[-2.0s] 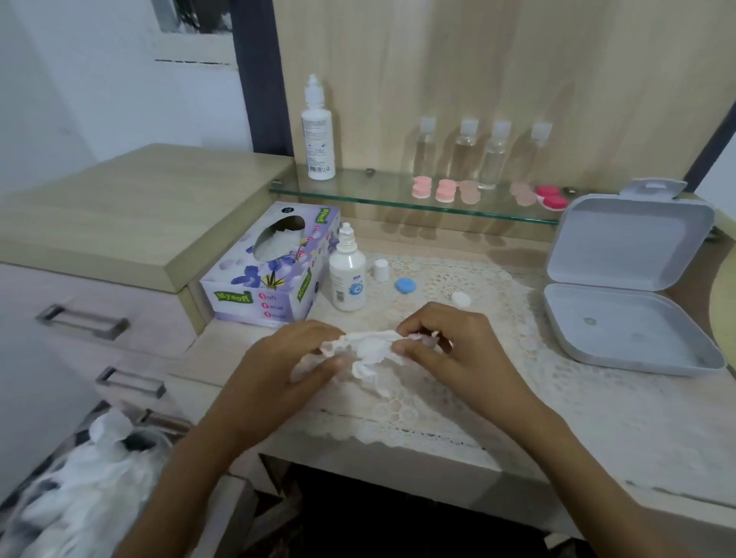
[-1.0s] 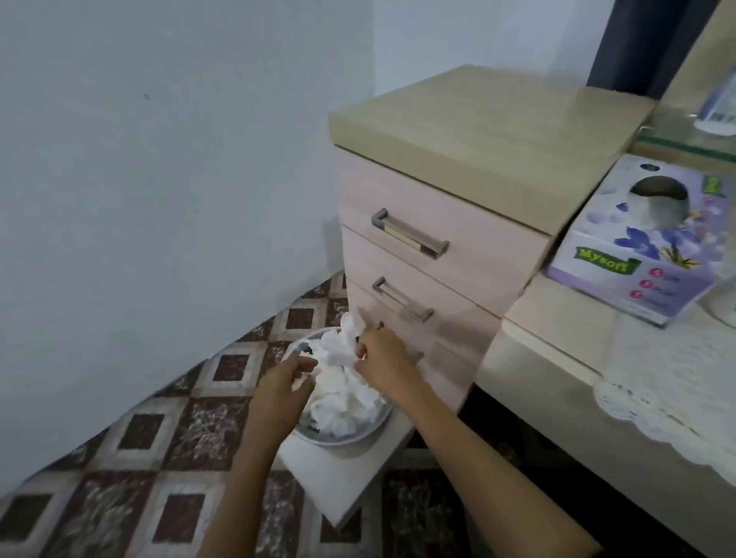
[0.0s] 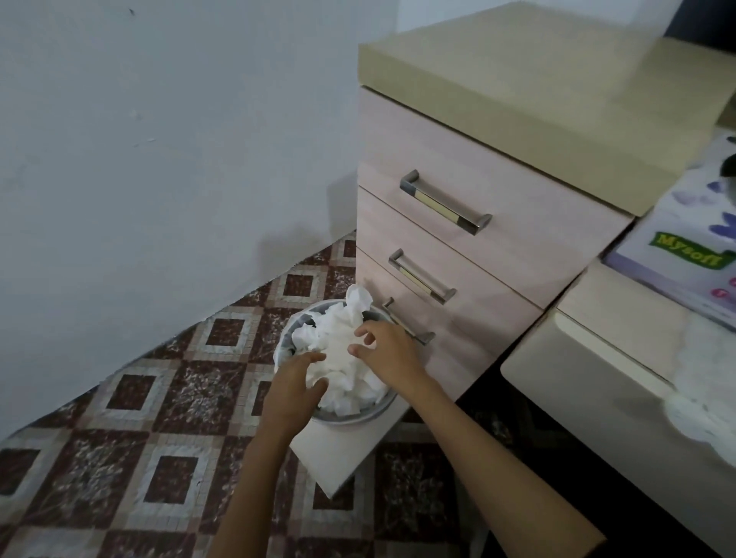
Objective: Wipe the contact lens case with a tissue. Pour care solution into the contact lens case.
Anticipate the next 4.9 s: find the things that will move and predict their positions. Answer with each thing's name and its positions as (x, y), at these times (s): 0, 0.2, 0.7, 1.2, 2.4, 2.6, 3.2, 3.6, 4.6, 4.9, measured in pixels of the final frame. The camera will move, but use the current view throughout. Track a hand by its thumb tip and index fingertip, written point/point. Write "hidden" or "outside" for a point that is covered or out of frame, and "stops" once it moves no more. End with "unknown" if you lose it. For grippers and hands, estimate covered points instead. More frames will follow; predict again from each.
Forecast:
left hand: (325, 377)/(325, 353) (340, 365)/(343, 343) (518, 294)/(532, 277) outside outside outside outside outside outside outside
right hand: (347, 344)/(355, 331) (356, 339)/(359, 329) (582, 308)/(562, 303) outside outside outside outside outside outside outside

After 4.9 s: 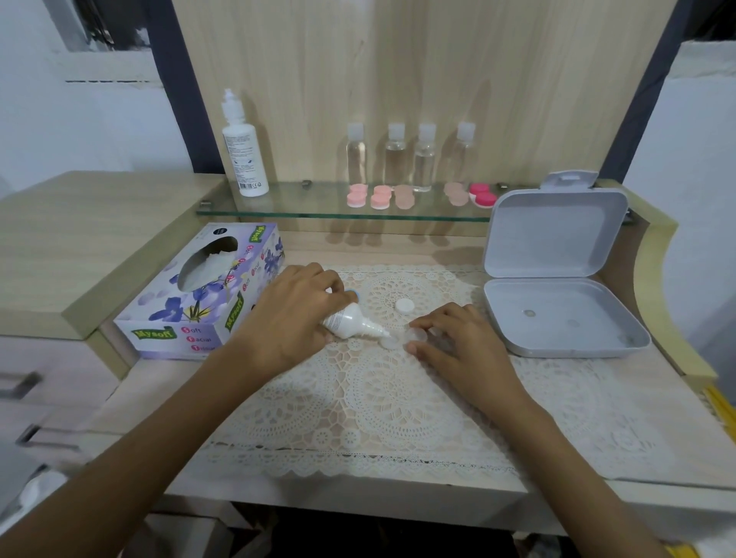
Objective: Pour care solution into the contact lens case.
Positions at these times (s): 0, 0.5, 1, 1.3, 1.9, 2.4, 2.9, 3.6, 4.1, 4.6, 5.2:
small white solution bottle: (344, 320) (345, 320) (342, 319) (364, 319) (374, 315) (374, 315) (369, 317) (280, 288) (280, 296) stops
blue lens case cap: (350, 296) (350, 296) (350, 296) (350, 296) (350, 296) (350, 296) (350, 296) (350, 296) (350, 296) (351, 292) (387, 330)
left hand: (325, 343)/(347, 302) (325, 343)/(346, 300) (337, 345)/(346, 293) (350, 340)/(370, 294) (345, 337)/(380, 295) (346, 338)/(377, 296) (353, 342)/(375, 297) (301, 297)/(274, 272) (301, 310)/(257, 267) (346, 306)/(356, 272) (395, 330)/(399, 320)

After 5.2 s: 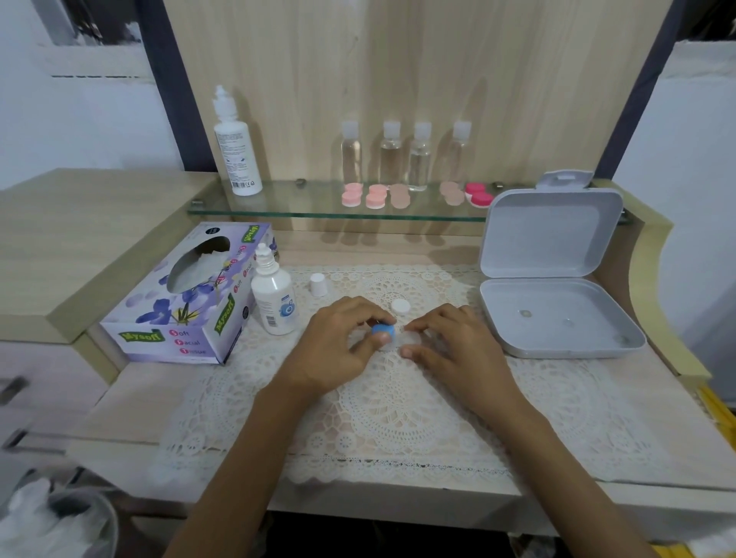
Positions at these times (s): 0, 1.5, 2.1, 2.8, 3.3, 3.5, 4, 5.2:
left hand: (391, 331)/(395, 321) (402, 346)/(397, 324) (404, 347)/(392, 324) (398, 345)/(395, 329) (400, 346)/(393, 329) (390, 347)/(399, 330) (389, 349)/(400, 331) (395, 344)/(398, 327)

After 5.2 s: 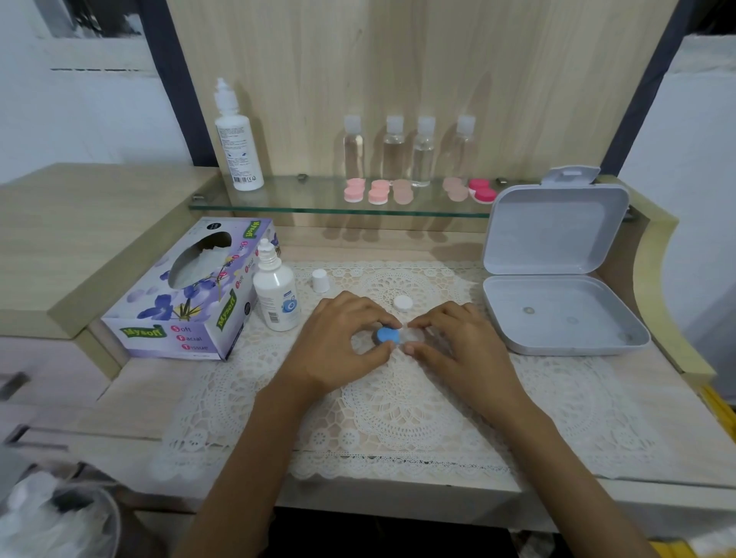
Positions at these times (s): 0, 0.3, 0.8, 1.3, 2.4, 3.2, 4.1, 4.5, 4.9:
white lens case cap: (403, 301) (403, 301) (403, 301) (403, 301) (410, 332) stops
right hand: (403, 341)/(408, 322) (402, 342)/(408, 321) (402, 341)/(407, 322) (432, 309)/(411, 281) (400, 345)/(402, 325) (402, 349)/(401, 328) (395, 333)/(407, 311) (402, 333)/(410, 325) (396, 348)/(413, 331)

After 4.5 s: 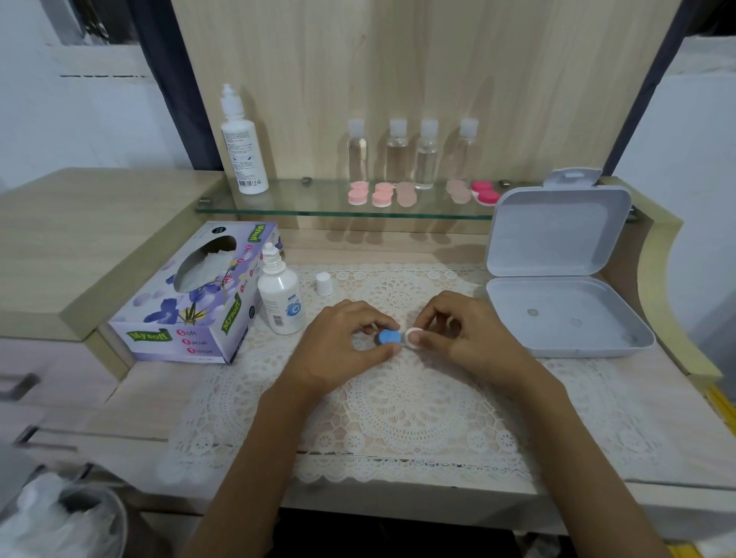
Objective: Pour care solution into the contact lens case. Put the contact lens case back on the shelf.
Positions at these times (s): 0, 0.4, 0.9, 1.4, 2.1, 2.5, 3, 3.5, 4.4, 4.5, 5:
clear contact lens case base: (404, 342) (402, 340) (403, 341) (403, 340) (402, 341) (402, 341) (402, 341) (402, 340) (410, 294) (417, 274) (432, 208)
blue lens case cap: (390, 336) (390, 336) (389, 336) (389, 336) (390, 336) (390, 336) (389, 336) (389, 336) (404, 284) (412, 263) (431, 198)
white lens case cap: (414, 336) (415, 334) (414, 335) (415, 335) (415, 335) (415, 337) (415, 336) (415, 336) (415, 296) (422, 276) (432, 211)
left hand: (400, 347)/(401, 328) (401, 347)/(401, 327) (401, 346)/(400, 328) (400, 347)/(401, 327) (402, 346)/(401, 328) (399, 345)/(400, 328) (398, 346)/(400, 328) (401, 342)/(400, 325) (381, 319)/(369, 285) stops
right hand: (406, 335)/(414, 327) (400, 350)/(417, 332) (400, 356)/(417, 331) (398, 354)/(411, 325) (404, 347)/(406, 332) (404, 350)/(402, 328) (405, 351)/(406, 334) (402, 351)/(406, 333) (411, 303)/(420, 293) (416, 282)/(425, 274) (428, 209)/(437, 212)

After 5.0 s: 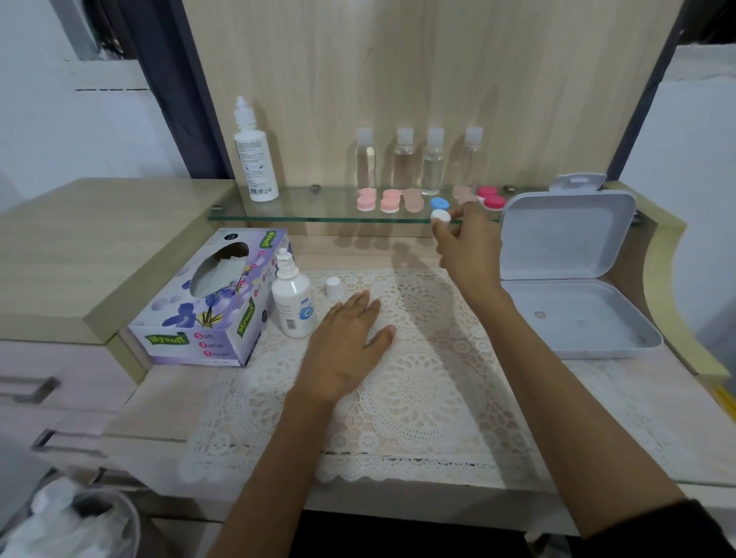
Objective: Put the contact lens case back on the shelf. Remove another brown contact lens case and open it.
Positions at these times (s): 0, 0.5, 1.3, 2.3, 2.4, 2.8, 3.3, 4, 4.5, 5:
white lens case cap: (440, 216) (436, 202) stops
brown contact lens case: (465, 193) (465, 193) (465, 193) (460, 206) (460, 206) (429, 246) (405, 323) stops
left hand: (390, 322)/(378, 290) (391, 322)/(379, 290) (391, 321)/(379, 289) (391, 322)/(379, 289) (391, 322)/(379, 289) (391, 321)/(379, 288) (402, 332)/(393, 294) (403, 331)/(397, 314) (404, 333)/(392, 319) (396, 329)/(399, 313)
right hand: (436, 214)/(444, 217) (433, 221)/(443, 204) (440, 213)/(466, 191) (456, 211)/(470, 201) (458, 212)/(471, 200) (431, 254)/(435, 240) (413, 327)/(406, 310) (415, 332)/(403, 315) stops

